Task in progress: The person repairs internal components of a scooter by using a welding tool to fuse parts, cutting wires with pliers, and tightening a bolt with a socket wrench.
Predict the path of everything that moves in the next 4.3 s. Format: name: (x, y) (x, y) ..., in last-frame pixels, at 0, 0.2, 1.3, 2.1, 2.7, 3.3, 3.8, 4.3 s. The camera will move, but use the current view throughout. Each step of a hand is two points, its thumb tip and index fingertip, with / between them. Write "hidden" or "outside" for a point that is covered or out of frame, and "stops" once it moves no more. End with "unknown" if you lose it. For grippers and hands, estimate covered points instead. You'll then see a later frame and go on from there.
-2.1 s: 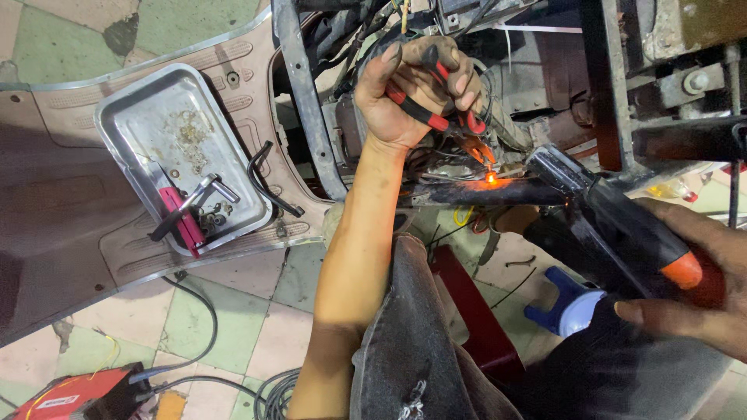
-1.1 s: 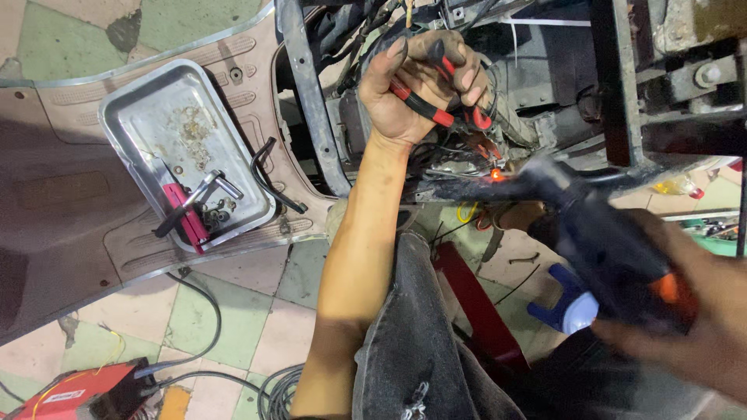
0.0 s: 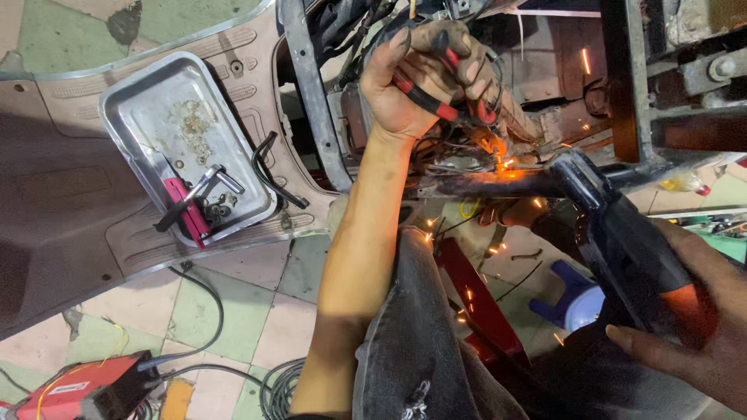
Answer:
red and black pliers: (469, 118) (469, 118) (469, 79) (475, 126) (492, 133) (483, 126) (486, 128) (488, 117)
black and orange welding electrode holder: (630, 247) (624, 246) (632, 226) (629, 248) (627, 264) (620, 258) (627, 262) (644, 255)
left hand: (392, 37)/(459, 48) (391, 35)/(459, 47) outside (407, 47)/(471, 57) (422, 59)/(487, 74) (418, 58)/(472, 79) (424, 59)/(476, 78) (421, 64)/(460, 71)
right hand: (611, 331)/(629, 228) (606, 330)/(628, 227) (610, 305)/(617, 210) (607, 327)/(629, 231) (605, 335)/(634, 238) (602, 330)/(629, 236) (608, 334)/(620, 222) (623, 335)/(648, 241)

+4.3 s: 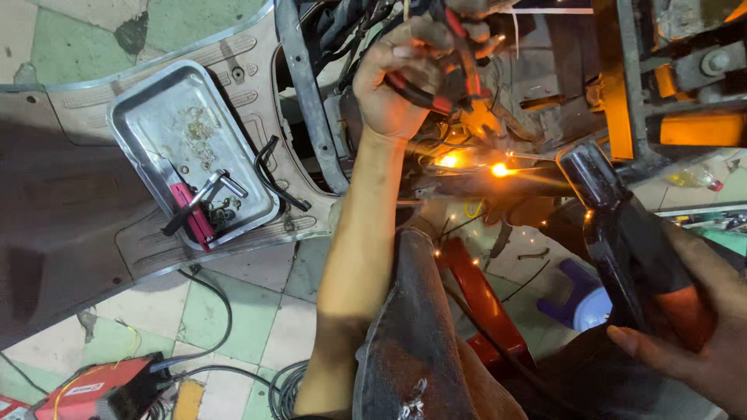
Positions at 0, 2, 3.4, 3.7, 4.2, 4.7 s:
red and black pliers: (465, 103) hidden hidden hidden outside (56, 246)
black and orange welding electrode holder: (636, 245) (566, 181) (554, 208) (549, 241) outside outside
right hand: (615, 329)/(640, 230) (563, 245)/(549, 226) (682, 343)/(733, 356) (548, 308)/(567, 241) outside/(597, 397) outside

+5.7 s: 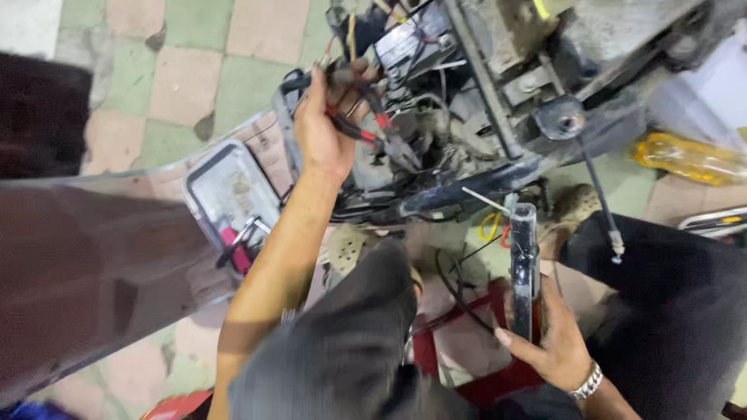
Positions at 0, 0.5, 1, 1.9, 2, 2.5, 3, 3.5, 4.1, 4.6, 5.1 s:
red and black pliers: (383, 135) (393, 99) (411, 103) (415, 109) stops
black and orange welding electrode holder: (524, 278) (546, 275) (547, 274) (560, 267) (556, 263) (562, 235) (560, 227) (552, 216) (537, 210) stops
left hand: (309, 63)/(350, 64) (325, 19)/(377, 21) (356, 14)/(407, 18) (357, 22)/(403, 25) (359, 23)/(403, 25) (359, 29)/(405, 33) (362, 30)/(407, 27) (365, 31)/(401, 27) stops
right hand: (496, 332)/(518, 278) (517, 337)/(533, 284) (521, 334)/(536, 286) (532, 332)/(581, 251) (537, 329)/(587, 242) (557, 304)/(591, 200) (559, 298)/(590, 197) (556, 291)/(573, 184) (539, 281)/(562, 176) (539, 278)/(571, 176) (535, 276)/(567, 178)

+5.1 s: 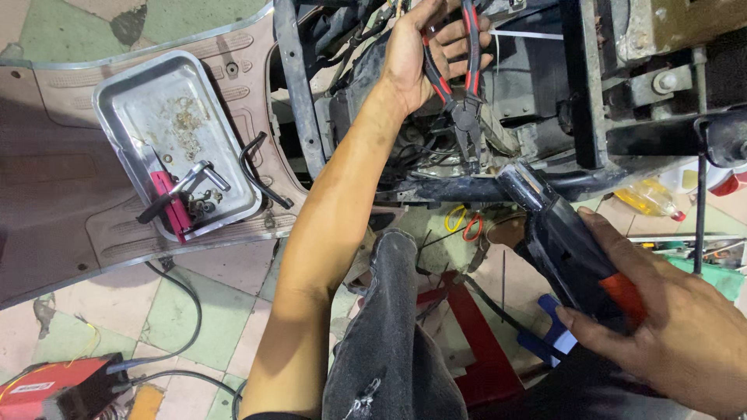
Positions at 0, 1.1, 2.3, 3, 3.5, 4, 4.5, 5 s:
red and black pliers: (462, 105) (466, 123) (420, 128) (258, 211) (255, 174) stops
black and orange welding electrode holder: (572, 247) (577, 269) (571, 287) (574, 296) (550, 342) (427, 297) (385, 294) (384, 288)
left hand: outside/(472, 2) (438, 37)/(486, 21) (444, 128)/(440, 131) (225, 136)/(233, 145) (226, 181)/(227, 193) (337, 278)/(336, 261) (401, 306)/(365, 273) (400, 297)/(370, 272)
right hand: (563, 316)/(604, 224) (561, 330)/(604, 236) (561, 355)/(600, 267) (552, 371)/(596, 272) (517, 410)/(569, 322) (395, 356)/(439, 311) (377, 334)/(405, 305) (373, 333)/(410, 305)

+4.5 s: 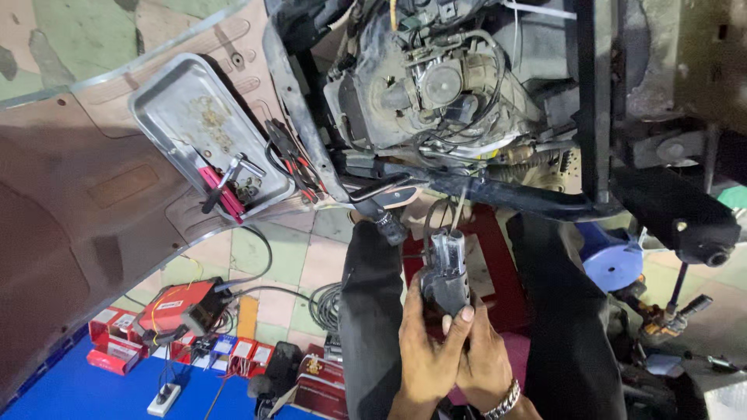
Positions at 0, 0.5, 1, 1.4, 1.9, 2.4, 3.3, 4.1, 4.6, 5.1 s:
black and orange welding electrode holder: (448, 286) (449, 277) (452, 280) (459, 279) (457, 279) (462, 282) (464, 282) (465, 289) (467, 283) (478, 295)
left hand: (469, 309)/(426, 269) (466, 301)/(431, 266) (467, 304)/(436, 272) (469, 303)/(439, 267) (469, 309)/(438, 263) (473, 309)/(435, 273) (472, 306)/(446, 267) (479, 315)/(448, 274) (480, 310)/(441, 274) (467, 316)/(443, 284)
right hand: (445, 320)/(468, 286) (441, 319)/(474, 287) (439, 323)/(468, 289) (437, 319)/(459, 293) (441, 328)/(463, 296) (436, 326)/(464, 297) (444, 331)/(472, 288) (454, 329)/(478, 292) (450, 327)/(473, 287) (461, 326)/(477, 305)

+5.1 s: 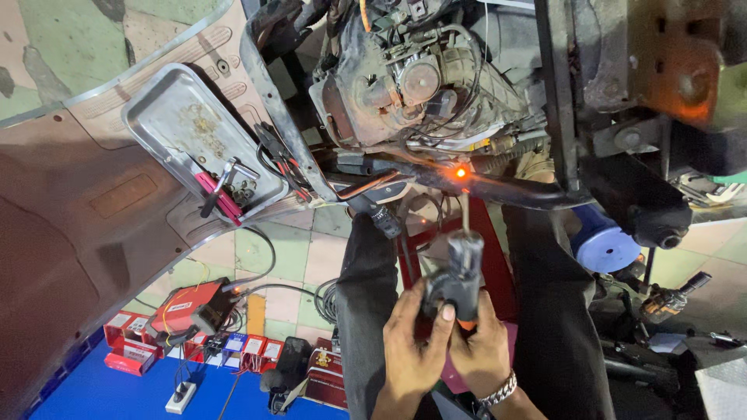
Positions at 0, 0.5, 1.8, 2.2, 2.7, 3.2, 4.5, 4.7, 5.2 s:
black and orange welding electrode holder: (455, 286) (502, 300) (362, 300) (296, 297) (261, 264) stops
dark red plastic stool: (488, 286) (488, 286) (488, 286) (453, 348) (404, 335) (399, 333) (476, 380) (499, 413) (499, 413)
welding ground clamp with black cable: hidden hidden (308, 150) (308, 150) (308, 150) (306, 170) outside stops
left hand: (449, 305)/(425, 275) (453, 337)/(442, 306) outside (302, 415)/(294, 416) (276, 274)/(263, 284) (304, 224)/(298, 217) (429, 318)/(419, 311) (458, 318)/(445, 310) (453, 295)/(446, 286)
right hand: (447, 315)/(462, 293) (472, 316)/(475, 297) (426, 399)/(402, 383) (409, 330)/(396, 304) (414, 341)/(408, 325) (423, 337)/(412, 323) (440, 285)/(424, 273) (448, 257)/(430, 257) (447, 248)/(443, 246)

